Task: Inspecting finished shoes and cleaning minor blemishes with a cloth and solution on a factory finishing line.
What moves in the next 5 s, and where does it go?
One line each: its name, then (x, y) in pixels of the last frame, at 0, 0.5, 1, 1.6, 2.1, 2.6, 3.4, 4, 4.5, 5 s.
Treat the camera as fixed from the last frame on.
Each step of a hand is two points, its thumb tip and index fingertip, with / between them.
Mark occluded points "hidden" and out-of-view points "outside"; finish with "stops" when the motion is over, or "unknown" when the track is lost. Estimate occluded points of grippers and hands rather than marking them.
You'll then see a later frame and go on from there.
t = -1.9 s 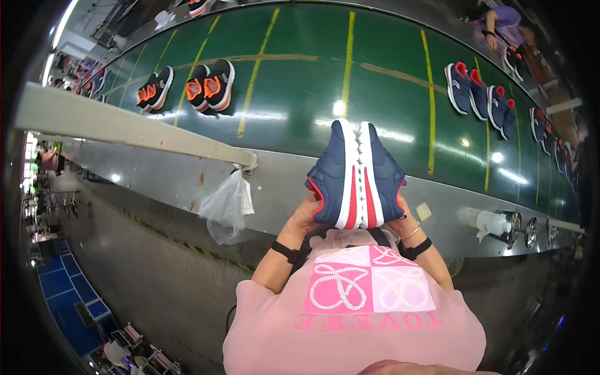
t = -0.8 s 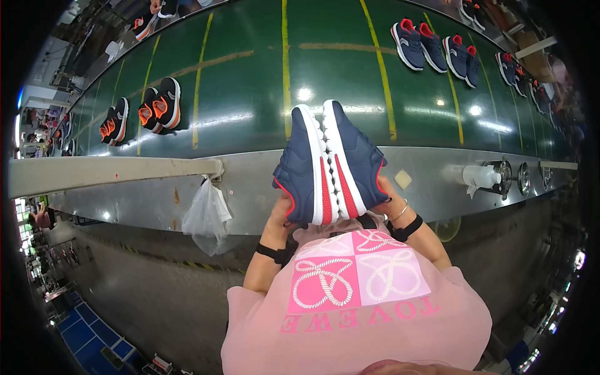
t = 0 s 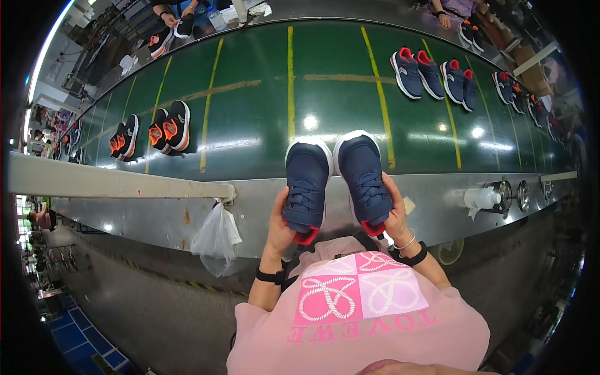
navy sneaker with red lining: (307, 187) (311, 189) (319, 190) (326, 198) (329, 198) (330, 198) (332, 198) (335, 197) (348, 196) (350, 195)
navy sneaker with red lining: (363, 181) (368, 184) (372, 186) (360, 190) (363, 190) (366, 189) (368, 189) (368, 189) (377, 190) (378, 191)
left hand: (306, 220)/(286, 187) (310, 218)/(293, 192) (312, 219)/(302, 194) (322, 205)/(306, 190) (310, 200)/(311, 192) (307, 199)/(314, 194) (309, 199)/(315, 194) (331, 199)/(316, 188) (331, 191)/(346, 188) (332, 190)/(349, 189)
right hand: (374, 203)/(380, 175) (383, 209)/(382, 187) (386, 211)/(387, 190) (374, 195)/(378, 180) (384, 188)/(379, 183) (388, 187)/(382, 184) (387, 185)/(380, 181) (383, 184)/(379, 179) (391, 180)/(371, 186) (392, 182)/(370, 191)

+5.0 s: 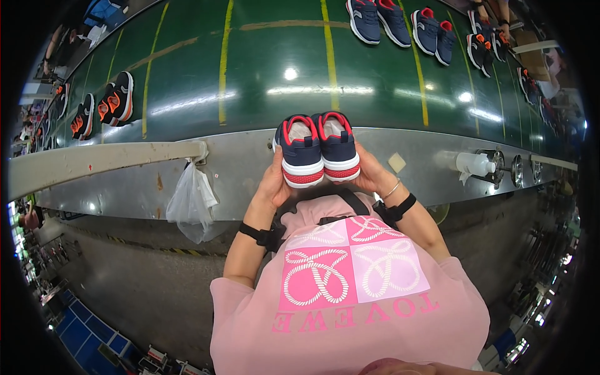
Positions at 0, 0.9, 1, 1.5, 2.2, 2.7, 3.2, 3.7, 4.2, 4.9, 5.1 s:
navy sneaker with red lining: (300, 150) (301, 148) (300, 149) (303, 149) (326, 147) (329, 153) (324, 150) (315, 150) (318, 151) hidden hidden
small white cloth: (464, 176) (464, 176) (464, 176) (464, 176) (464, 176) (462, 174) (464, 180) (487, 185) (493, 172) (491, 171) (487, 166)
left hand: (276, 145)/(300, 144) (291, 169)/(286, 152) (290, 170)/(286, 154) (306, 194)/(310, 187) (330, 159)/(316, 152) (336, 157)/(314, 156) (325, 161)/(314, 153) (315, 154)/(306, 149) (318, 154)/(311, 148) (350, 115)/(341, 111) (353, 111)/(342, 106)
right hand: (354, 136)/(327, 145) (353, 149)/(350, 135) (355, 151)/(351, 137) (373, 170)/(368, 166) (442, 193)/(441, 189) (467, 171)/(468, 173) (466, 177)/(465, 177) (491, 184)/(488, 181) (489, 171)/(492, 168) (485, 169)/(491, 167) (478, 166)/(488, 165)

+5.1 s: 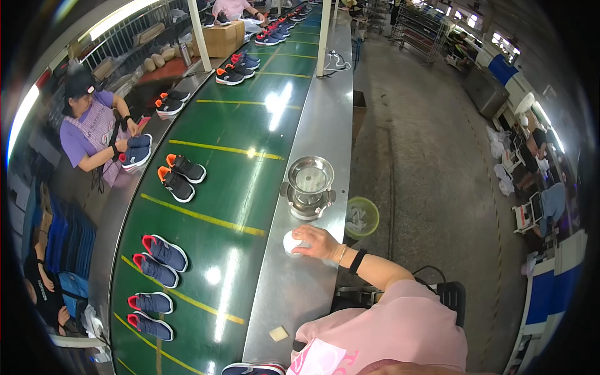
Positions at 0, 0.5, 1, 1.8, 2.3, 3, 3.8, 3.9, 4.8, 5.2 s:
small white cloth: (296, 240) (304, 226) (298, 270) (302, 292) (287, 265) (271, 295) outside outside outside outside
white plastic bottle: (293, 242) (290, 240) (276, 249) (290, 257) (281, 273) (272, 290) stops
left hand: (226, 368)/(223, 366) outside outside outside outside outside outside stops
right hand: (295, 250)/(296, 236) (292, 231)/(298, 221) (283, 247)/(276, 248) (291, 267)/(284, 267) (282, 259)/(287, 246) (274, 279)/(271, 275) outside stops

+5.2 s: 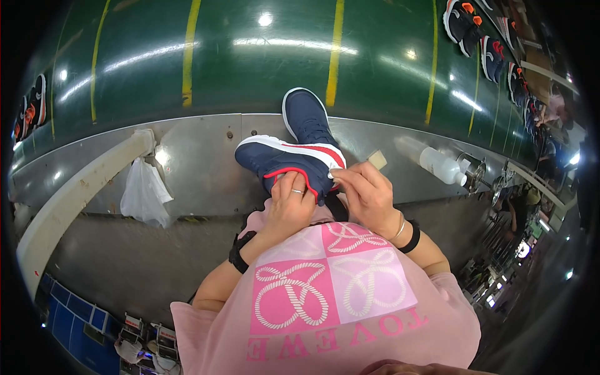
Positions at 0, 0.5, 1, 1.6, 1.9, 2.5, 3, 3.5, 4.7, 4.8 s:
small white cloth: (332, 175) (320, 156) (310, 149) (347, 163) (333, 177) (324, 162) (333, 171) (367, 174) (346, 160) (349, 160)
right hand: (339, 175)/(333, 169) (332, 165)/(328, 160) (326, 153)/(322, 146) (342, 160)/(339, 153) (338, 171)/(334, 163) (324, 162)/(325, 149) (332, 171)/(336, 158) (364, 171)/(369, 159) (344, 160)/(346, 149) (347, 159)/(349, 148)

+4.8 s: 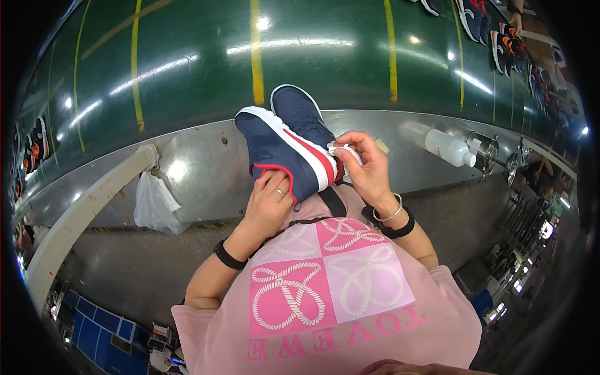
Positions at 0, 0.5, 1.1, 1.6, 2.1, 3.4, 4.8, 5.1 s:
navy sneaker with red lining: (284, 156) (284, 150) (288, 145) (288, 139) (280, 138) (247, 117) (130, 53) (130, 53)
navy sneaker with red lining: (303, 120) (303, 120) (303, 120) (303, 120) (303, 120) (287, 125) (161, 32) (161, 32)
small white cloth: (344, 152) (351, 156) (304, 165) (303, 172) (401, 137) (409, 87) stops
black sneaker with orange lining: (432, 6) (432, 6) (432, 6) (432, 6) (432, 6) (432, 6) outside outside
left hand: (290, 202)/(290, 192) (303, 171)/(282, 172) (298, 166)/(286, 158) (295, 163)/(284, 152) (294, 159)/(282, 150) (279, 181)/(269, 165) (251, 99)/(232, 86) (252, 97)/(236, 83)
right hand: (339, 151)/(339, 140) (348, 152)/(352, 138) (319, 160)/(318, 155) (322, 174)/(320, 171) (406, 145)/(410, 140) (321, 126)/(315, 139) outside outside

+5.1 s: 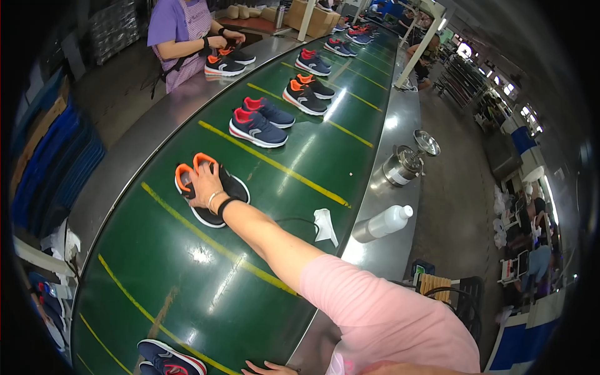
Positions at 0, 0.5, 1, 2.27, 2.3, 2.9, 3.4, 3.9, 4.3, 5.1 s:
small white cloth: (324, 227) (324, 227) (324, 227) (324, 227) (324, 227) (324, 227) (324, 227) (324, 227) (324, 227) (310, 254)
black sneaker with orange lining: (225, 180) (290, 274) (367, 346) (365, 371) (367, 372) (358, 366) (357, 364) (366, 374) (354, 372) (330, 360)
black sneaker with orange lining: (199, 198) (300, 304) (382, 328) (367, 321) (368, 320) (360, 313) (360, 306) (361, 310) (350, 306) (335, 285)
left hand: (266, 361)/(248, 362) (267, 362)/(254, 363) (285, 352)/(271, 344) (337, 364)/(323, 347) (339, 364)/(325, 347) (339, 360)/(325, 346) (342, 363)/(326, 349) (343, 364)/(312, 366) (334, 362)/(315, 367) (318, 358)/(301, 357)
right hand: (192, 203)/(193, 174) (281, 300)/(263, 298) (361, 331)/(354, 336) (366, 310)/(349, 309) (366, 310)/(348, 309) (368, 306)/(353, 310) (380, 307)/(353, 300) (383, 318)/(374, 301) (376, 313)/(367, 311) (315, 248)/(309, 245)

